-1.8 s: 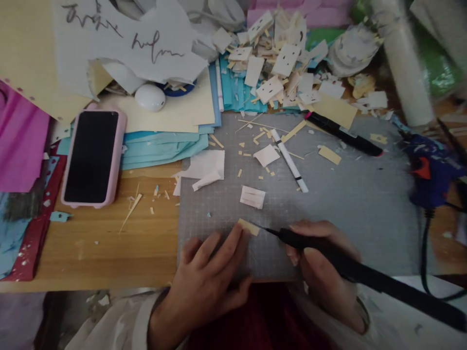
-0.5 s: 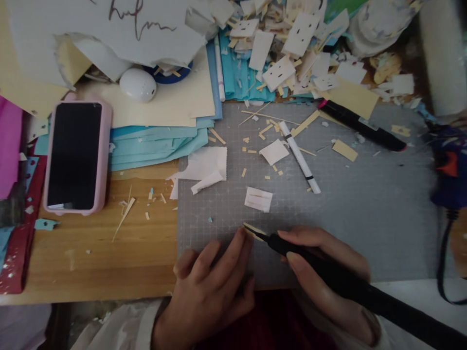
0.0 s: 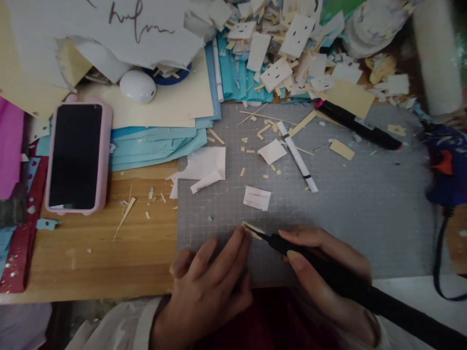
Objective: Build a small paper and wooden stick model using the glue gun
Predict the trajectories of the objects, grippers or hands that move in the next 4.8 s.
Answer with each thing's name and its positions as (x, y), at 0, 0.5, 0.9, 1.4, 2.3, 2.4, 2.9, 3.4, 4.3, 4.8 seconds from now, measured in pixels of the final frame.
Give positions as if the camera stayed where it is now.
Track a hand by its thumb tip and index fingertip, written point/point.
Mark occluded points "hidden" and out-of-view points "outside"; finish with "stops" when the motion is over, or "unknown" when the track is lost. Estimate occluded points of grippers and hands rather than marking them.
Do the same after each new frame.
black craft knife: (358, 289) (364, 292) (379, 301) (354, 291) (318, 277) (306, 275) (308, 257) (370, 272) (368, 325) (328, 317)
pale yellow strip: (253, 230) (253, 231) (253, 230) (253, 231) (255, 244) (255, 246) (254, 250) (253, 254) (255, 237) (255, 237)
thin yellow sliver: hidden hidden hidden hidden (259, 236) (259, 236) (272, 218) (279, 213) stops
left hand: (240, 268)/(250, 239) (240, 265)/(250, 237) (241, 264)/(251, 238) (244, 268)/(250, 239) (257, 250)/(254, 238) (257, 253)/(253, 241) (231, 253)/(238, 250) (249, 265)/(254, 264) (244, 267)/(251, 240) (246, 266)/(252, 238)
right hand: (287, 252)/(282, 242) (292, 252)/(286, 244) (308, 259)/(300, 248) unknown

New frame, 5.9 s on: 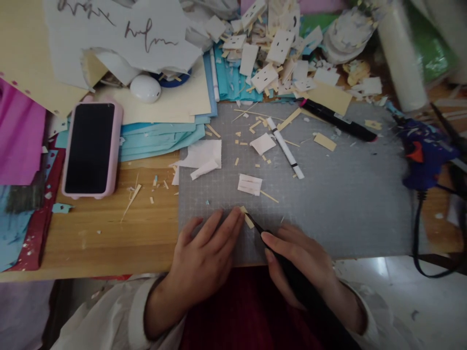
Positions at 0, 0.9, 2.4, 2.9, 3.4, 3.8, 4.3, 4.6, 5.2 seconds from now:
black craft knife: (303, 289) (342, 307) hidden (333, 292) (340, 302) (347, 312) (361, 296) (330, 280) (291, 256)
pale yellow strip: (247, 219) (248, 222) (246, 220) (245, 220) (256, 229) (266, 252) (277, 240) (270, 235) (242, 226)
narrow yellow strip: hidden hidden hidden hidden hidden hidden (237, 221) (226, 197) (223, 200)
left hand: (226, 243)/(244, 216) (244, 234)/(246, 217) (239, 221)/(241, 216) (240, 219)/(239, 223) (248, 229)/(251, 232) (267, 259)/(257, 254) (242, 235)/(234, 225) (222, 205)/(223, 200) (204, 237)/(215, 229)
right hand: (271, 250)/(256, 240) (302, 275)/(308, 257) unknown

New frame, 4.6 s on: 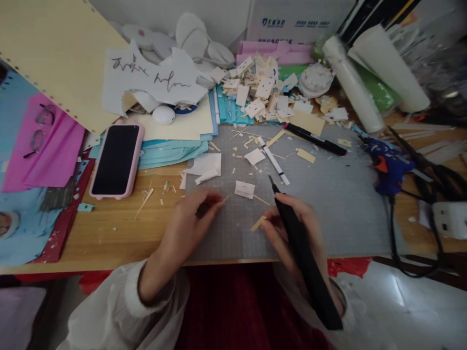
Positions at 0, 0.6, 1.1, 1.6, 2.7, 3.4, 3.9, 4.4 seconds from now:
black craft knife: (305, 257) (274, 241) (312, 260) (278, 247) (263, 243) (266, 257) (268, 262) (269, 268)
pale yellow strip: (258, 224) (237, 218) stops
left hand: (222, 203)/(222, 200) (206, 230)/(215, 223) (231, 243)/(236, 223) (235, 242)/(233, 216) (230, 238)/(233, 215) (228, 238)/(234, 215) stops
right hand: (265, 223)/(276, 198) (249, 217)/(245, 196) (275, 235)/(276, 217) (257, 237)/(247, 221) (254, 238)/(239, 221) (253, 245)/(241, 228) (255, 247)/(242, 230) (256, 252)/(245, 234)

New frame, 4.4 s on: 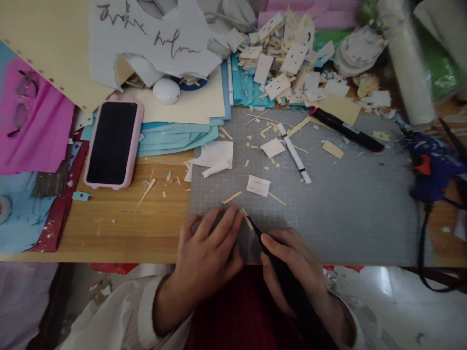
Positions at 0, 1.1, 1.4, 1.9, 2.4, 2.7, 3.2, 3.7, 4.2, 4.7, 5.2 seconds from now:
black craft knife: (293, 290) (317, 310) (358, 294) (337, 205) (386, 218) (386, 218) (386, 218) (386, 218) (363, 198) (392, 168) (384, 181)
pale yellow strip: (247, 221) (246, 220) (246, 220) (245, 220) (247, 237) (244, 242) (237, 228) (240, 221) (242, 215) stops
thin yellow strip: hidden (247, 217) (246, 218) hidden hidden hidden (287, 204) (283, 192) stops
small white tube: (216, 168) (216, 168) (216, 168) (216, 168) (216, 168) (216, 168) (216, 168) (216, 168) (216, 168) (203, 169) (186, 171)
white paper square: (216, 153) (216, 153) (216, 153) (216, 153) (216, 153) (216, 153) (216, 153) (216, 153) (216, 153) (215, 160) (218, 167)
left hand: (234, 239)/(244, 214) (239, 237)/(245, 214) (248, 235)/(242, 215) (244, 224)/(244, 220) (230, 229)/(236, 246) (230, 242)/(238, 254) (219, 230)/(226, 240) (214, 213)/(220, 208) (222, 210)/(229, 205) (216, 180)/(224, 174) (208, 168)/(215, 153)
right hand: (268, 257)/(259, 240) (288, 272)/(282, 263) (322, 239)/(324, 222) (352, 193)/(331, 169) (287, 264)/(280, 247) (256, 253)/(261, 261) (290, 212)/(286, 217) (336, 202)/(325, 189) (340, 211)/(358, 187) (378, 182)/(370, 168) (330, 151)/(320, 146)

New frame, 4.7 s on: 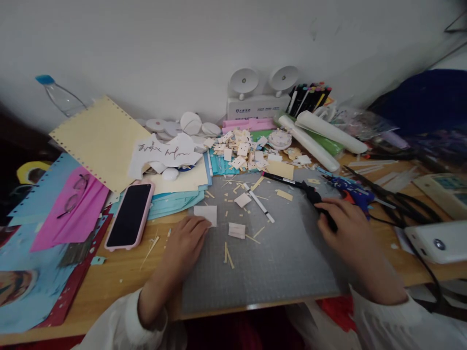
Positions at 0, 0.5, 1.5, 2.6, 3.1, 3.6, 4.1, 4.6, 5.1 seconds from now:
black craft knife: (320, 205) (324, 216) stops
small white tube: (196, 223) (186, 225) hidden hidden hidden hidden hidden hidden hidden
left hand: (207, 230)/(213, 225) (199, 222)/(203, 212) (171, 187)/(174, 180) (130, 262)/(134, 258) outside unknown
right hand: (319, 215)/(311, 206) (284, 197)/(278, 194) (227, 219)/(221, 211) (226, 214)/(223, 210) (229, 214)/(230, 212) (228, 213)/(229, 215) (229, 213)/(230, 218) (228, 218)/(225, 217) (228, 215)/(229, 218)

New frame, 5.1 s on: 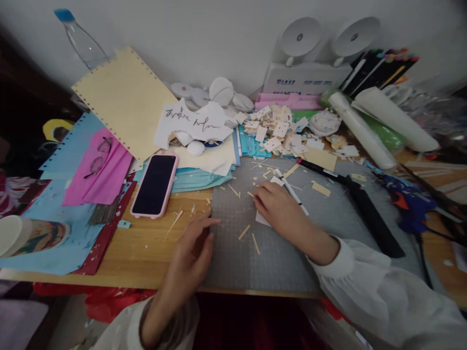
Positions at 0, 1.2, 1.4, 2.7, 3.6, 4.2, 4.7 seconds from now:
black craft knife: (372, 217) (372, 217) (372, 217) (367, 214) (424, 214) (355, 227) (379, 240)
narrow yellow stick: (251, 194) (252, 230) (258, 241) (247, 248) (252, 250) (254, 257) (252, 250)
left hand: (212, 235)/(218, 223) (248, 241)/(248, 236) (245, 237)/(243, 241) (232, 270)/(245, 252) (239, 270)/(249, 257) (209, 254)/(213, 251) (243, 258)/(247, 238)
right hand: (256, 199)/(256, 202) (258, 240)/(253, 242) (271, 241)/(263, 239) (359, 221)/(356, 208) (400, 228)/(427, 206) (358, 237)/(360, 221) (324, 241)/(319, 222)

